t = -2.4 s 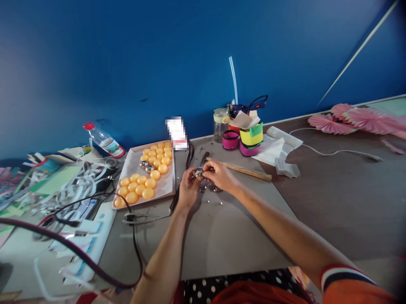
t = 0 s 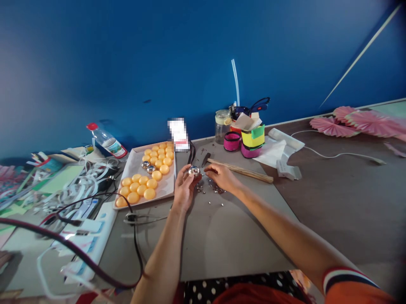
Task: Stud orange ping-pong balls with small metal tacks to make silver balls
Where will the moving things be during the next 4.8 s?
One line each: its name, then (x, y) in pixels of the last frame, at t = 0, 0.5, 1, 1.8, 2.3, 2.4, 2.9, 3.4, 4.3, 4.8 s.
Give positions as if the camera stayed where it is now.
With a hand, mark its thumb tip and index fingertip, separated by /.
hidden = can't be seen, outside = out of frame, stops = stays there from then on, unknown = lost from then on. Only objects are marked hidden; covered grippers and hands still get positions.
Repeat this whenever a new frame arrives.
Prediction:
left hand: (194, 174)/(190, 167) (197, 175)/(194, 168) (200, 177)/(197, 169) (204, 179)/(202, 170) (204, 180)/(202, 171) (204, 180)/(203, 172) (184, 171)/(187, 166) (184, 172)/(187, 168) (185, 173)/(187, 166) (191, 176)/(189, 167)
right hand: (206, 173)/(205, 173) (207, 171)/(206, 170) (203, 174)/(202, 174) (206, 176)/(207, 178) (206, 176)/(206, 177) (205, 176)/(207, 176) (220, 165)/(219, 163) (225, 167)/(225, 166) (208, 181)/(205, 181) (212, 178)/(207, 179)

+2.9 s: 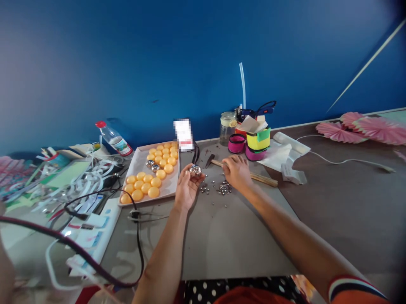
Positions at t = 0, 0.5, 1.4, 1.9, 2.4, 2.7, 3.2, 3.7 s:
left hand: (189, 171)/(192, 166) (189, 172)/(192, 168) (190, 173)/(191, 166) (196, 175)/(193, 167) (198, 176)/(196, 167) (200, 176)/(197, 168) (200, 176)/(196, 167) (204, 177)/(199, 168)
right hand: (224, 166)/(223, 164) (229, 168)/(228, 168) (212, 182)/(208, 181) (215, 179)/(211, 180) (216, 172)/(211, 173) (212, 170)/(212, 172) (214, 168)/(210, 167) (207, 175)/(207, 176)

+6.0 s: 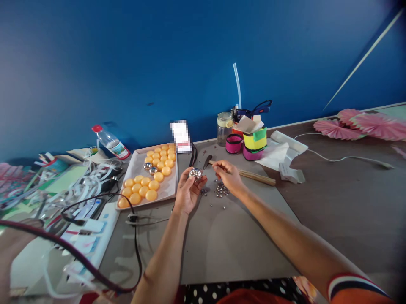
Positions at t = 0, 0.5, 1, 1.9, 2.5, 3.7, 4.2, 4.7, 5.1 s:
silver tack-studded ball: (195, 175) (192, 176) (191, 177) (185, 179) (186, 178) (189, 181) (184, 182) stops
wooden-handled hammer: (239, 171) (239, 171) (237, 171) (216, 174) (221, 169) (222, 171) (221, 172) (218, 178) (218, 175)
left hand: (194, 177)/(192, 170) (186, 173)/(191, 168) (188, 173)/(191, 166) (177, 172)/(188, 175) (177, 172)/(187, 174) (179, 172)/(187, 176) (173, 173)/(185, 175) stops
right hand: (215, 168)/(214, 168) (221, 170)/(219, 165) (227, 170)/(225, 166) (212, 175)/(212, 176) (216, 171)/(214, 173) (215, 172)/(215, 173) (215, 172)/(214, 174) (212, 174)/(214, 176) (211, 174)/(213, 176)

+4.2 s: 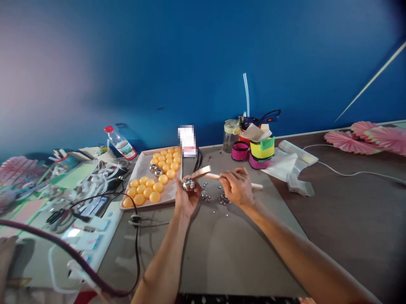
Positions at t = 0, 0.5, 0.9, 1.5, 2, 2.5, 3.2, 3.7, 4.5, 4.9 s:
silver tack-studded ball: (188, 185) (189, 185) (187, 184) (188, 186) (189, 186) (188, 183) (189, 187) (189, 186) (193, 175) (192, 178)
left hand: (178, 175)/(190, 178) (180, 175)/(190, 183) (179, 176)/(191, 181) (178, 177)/(191, 179) (179, 177)/(192, 179) (180, 177)/(193, 179) (183, 175)/(195, 179) (183, 176)/(193, 181) (189, 177)/(194, 173) (188, 175)/(195, 176)

